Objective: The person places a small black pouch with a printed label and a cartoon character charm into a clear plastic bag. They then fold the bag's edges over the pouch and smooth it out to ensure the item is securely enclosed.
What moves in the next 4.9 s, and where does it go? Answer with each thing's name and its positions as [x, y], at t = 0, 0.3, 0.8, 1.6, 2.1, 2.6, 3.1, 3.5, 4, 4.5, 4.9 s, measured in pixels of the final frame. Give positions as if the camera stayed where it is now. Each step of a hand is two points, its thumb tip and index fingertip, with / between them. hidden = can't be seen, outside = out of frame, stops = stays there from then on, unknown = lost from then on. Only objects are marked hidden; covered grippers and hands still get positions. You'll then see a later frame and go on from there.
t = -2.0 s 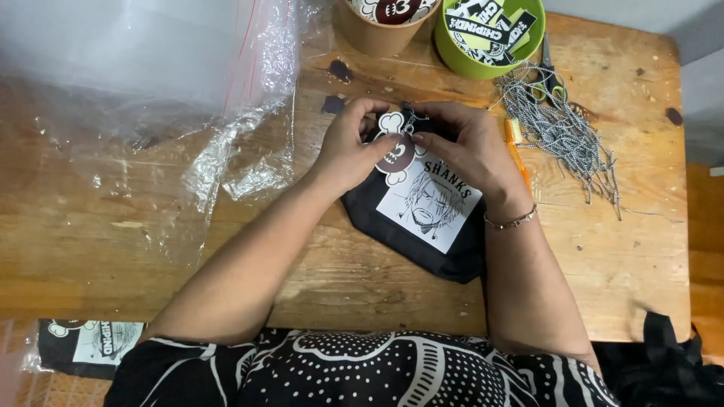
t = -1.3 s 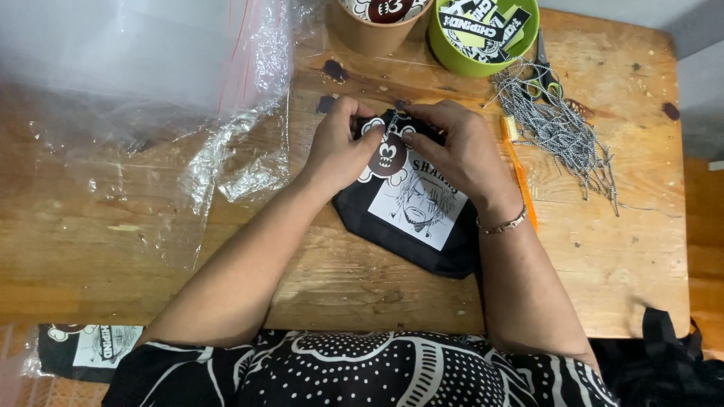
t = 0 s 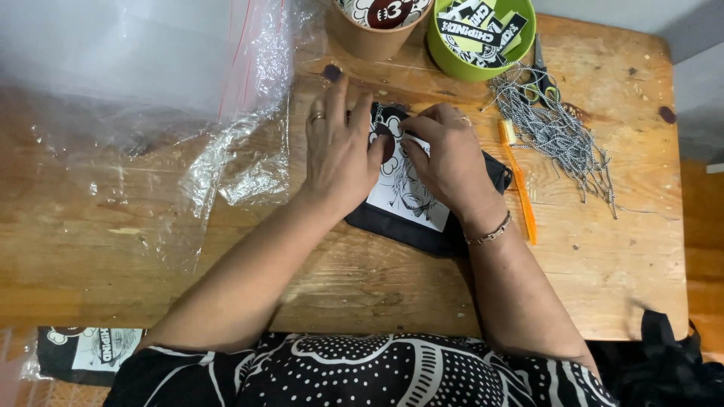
black CHIPINDA sticker: [468, 32] [468, 32] [468, 32] [468, 32] [468, 32] [468, 32] [468, 32] [464, 30] [477, 35] [498, 95] [452, 174]
left hand: [380, 139]/[370, 98] [394, 160]/[401, 124] [397, 164]/[393, 145] [401, 171]/[396, 130] [396, 172]/[395, 129] [398, 175]/[395, 129] [417, 128]/[416, 131] [454, 88]/[466, 84] [456, 42]/[475, 23] [487, 59]/[470, 73] [426, 159]/[423, 165]
right hand: [405, 141]/[401, 127] [409, 146]/[404, 130] [417, 145]/[414, 131] [409, 160]/[403, 147] [410, 164]/[405, 133] [418, 165]/[419, 162] [482, 89]/[476, 85] [482, 42]/[482, 22] [491, 29]/[482, 29] [510, 96]/[502, 90] [479, 172]/[468, 163]

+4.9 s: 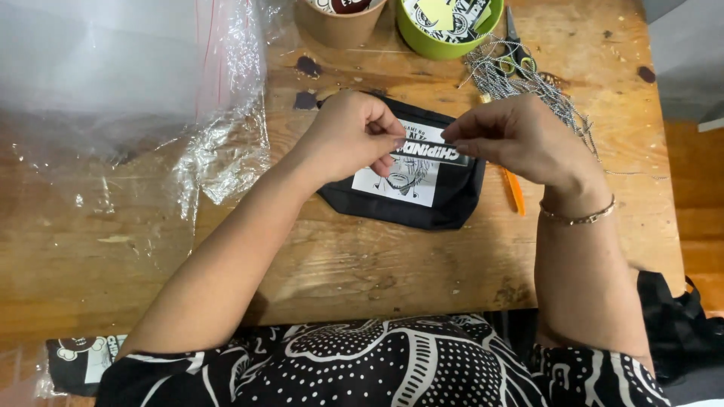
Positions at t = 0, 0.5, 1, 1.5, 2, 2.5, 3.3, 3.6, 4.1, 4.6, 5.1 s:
black pouch with printed label and skull charm: [400, 164] [400, 164] [400, 164] [400, 164] [400, 164] [400, 164] [400, 164] [400, 164] [400, 164] [399, 167] [403, 180]
black CHIPINDA sticker: [430, 151] [417, 172] [424, 158] [410, 182] [406, 200] [400, 203] [400, 203] [400, 204] [403, 205] [405, 206] [394, 219]
left hand: [403, 139]/[401, 146] [393, 151]/[402, 149] [402, 159]/[410, 151] [385, 182]/[393, 180] [381, 197]/[384, 195] [378, 214]/[381, 202] [364, 211]/[372, 197] [365, 212]/[367, 205] [375, 223]/[378, 200] [378, 231]/[388, 187] [344, 211]/[371, 191]
right hand: [456, 147]/[445, 139] [437, 180]/[427, 167] [429, 160]/[441, 143] [425, 183]/[423, 168] [418, 203]/[418, 192] [410, 207]/[411, 198] [425, 207]/[424, 201] [425, 211]/[424, 205] [425, 216]/[424, 200] [439, 158]/[436, 139] [450, 173]/[450, 152]

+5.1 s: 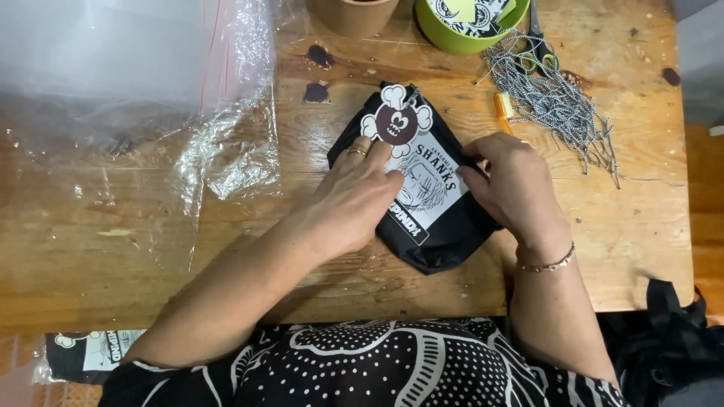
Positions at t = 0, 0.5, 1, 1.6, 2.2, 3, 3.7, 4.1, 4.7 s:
black pouch with printed label and skull charm: [416, 181] [412, 195] [416, 191] [415, 182] [413, 184] [406, 187] stops
black CHIPINDA sticker: [405, 222] [379, 207] [381, 198] [384, 180] [383, 181] [371, 191] stops
clear plastic bag: [182, 158] [182, 158] [182, 158] [182, 158] [182, 158] [165, 169] [165, 170] [256, 114] [319, 107]
clear plastic bag: hidden hidden hidden hidden hidden hidden hidden [54, 200] [165, 190]
left hand: [354, 211]/[382, 191] [334, 193]/[360, 155] [365, 155]/[363, 127] [370, 143]/[370, 111] [420, 162]/[403, 113] [296, 96]/[271, 73] [277, 92]/[270, 97] [357, 102]/[345, 117] [323, 139]/[314, 51]
right hand: [463, 173]/[465, 152] [464, 191]/[485, 181] [465, 161]/[473, 132] [428, 171]/[408, 160] [463, 149]/[480, 103] [430, 163]/[429, 129] [354, 175]/[346, 137] [356, 147]/[353, 125] [431, 90]/[416, 83]

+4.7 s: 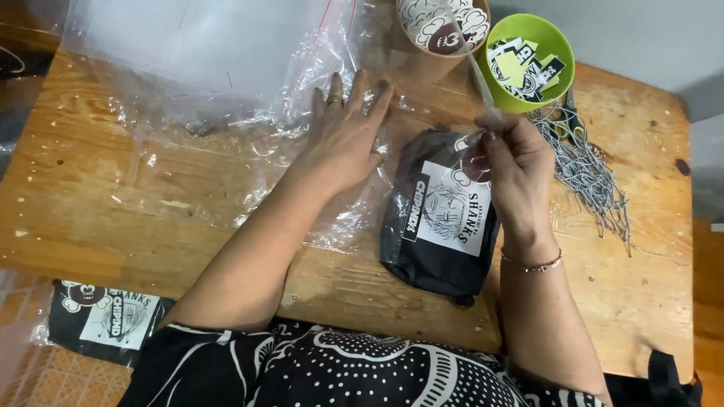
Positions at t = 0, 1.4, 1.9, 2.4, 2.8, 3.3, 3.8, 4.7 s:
clear plastic bag: [379, 130] [543, 176] [537, 129] [487, 110] [471, 112] [423, 132] [412, 143] [425, 138]
clear plastic bag: [255, 170] [291, 152] [364, 153] [345, 104] [318, 91] [275, 157] stops
left hand: [380, 158]/[391, 83] [465, 206]/[453, 110] [420, 133]/[415, 141] [388, 76]/[392, 75] [354, 79]/[301, 52] [447, 203]/[436, 161] [398, 160]/[398, 159] [408, 156]/[411, 151]
right hand: [489, 133]/[478, 125] [583, 159]/[586, 182] [608, 60]/[634, 40] [497, 163]/[479, 143] [464, 163]/[464, 161] [444, 206]/[431, 189] [522, 165]/[508, 179] [490, 196]/[500, 181]

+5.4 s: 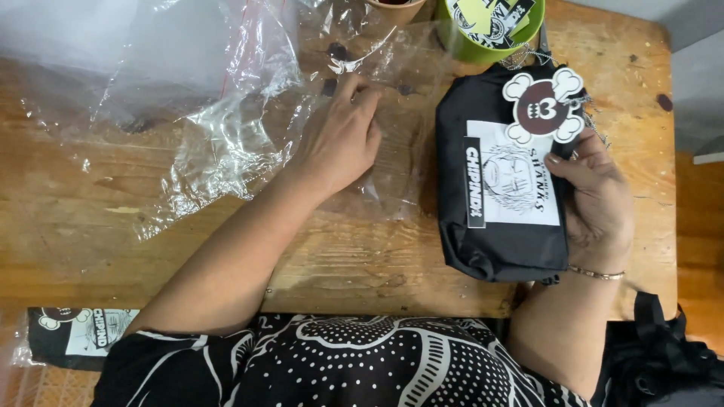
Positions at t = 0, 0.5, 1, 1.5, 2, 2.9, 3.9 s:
black pouch with printed label and skull charm: [506, 175] [507, 214] [453, 190] [430, 183] [423, 178] [420, 182] [416, 185]
black CHIPINDA sticker: [474, 182] [471, 229] [412, 187] [395, 178] [391, 174] [385, 179] [383, 174]
clear plastic bag: [368, 113] [365, 115] [360, 104] [346, 100] stops
left hand: [372, 124]/[375, 102] [392, 167]/[404, 127] [383, 173]/[419, 79] [382, 156]/[383, 150] [379, 167]/[386, 147] [363, 192]/[384, 138] [340, 205]/[384, 133]
right hand: [548, 159]/[561, 129] [558, 184]/[572, 150] [496, 173]/[508, 150] [471, 170]/[481, 149] [492, 153]/[498, 142] [482, 142]/[480, 105] [483, 142]/[480, 113]

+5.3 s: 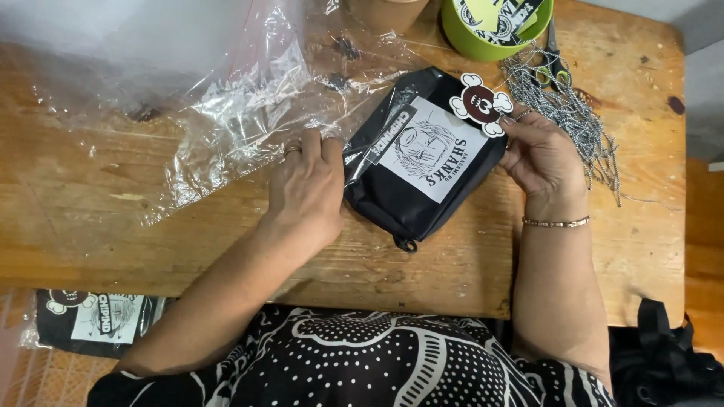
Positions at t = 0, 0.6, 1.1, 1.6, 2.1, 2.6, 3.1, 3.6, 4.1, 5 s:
black pouch with printed label and skull charm: [425, 154] [414, 146] [408, 145] [413, 145] [420, 146] [398, 147] [404, 187] [404, 187] [429, 183] [421, 193]
black CHIPINDA sticker: [390, 135] [387, 122] [382, 119] [377, 119] [371, 119] [364, 118] [372, 160] [391, 156] [410, 152] [407, 156]
clear plastic bag: [339, 90] [336, 91] [339, 87] [345, 77] [350, 75] [348, 76] [355, 99] [359, 104] [378, 92] [375, 102]
left hand: [331, 214]/[328, 155] [339, 208]/[323, 199] [358, 208]/[361, 149] [411, 118]/[435, 61] [440, 68]/[437, 70] [449, 85]/[448, 81] [464, 147]/[462, 158] [411, 126]/[407, 119] [367, 171]/[334, 180] [383, 214]/[329, 151]
right hand: [499, 120]/[496, 105] [494, 124]/[500, 115] [478, 134]/[497, 104] [477, 136]/[488, 103] [474, 133]/[487, 91] [460, 125]/[467, 97] [457, 103]/[444, 102] [480, 128]/[475, 134] [504, 127]/[496, 134] [494, 247]/[509, 149]

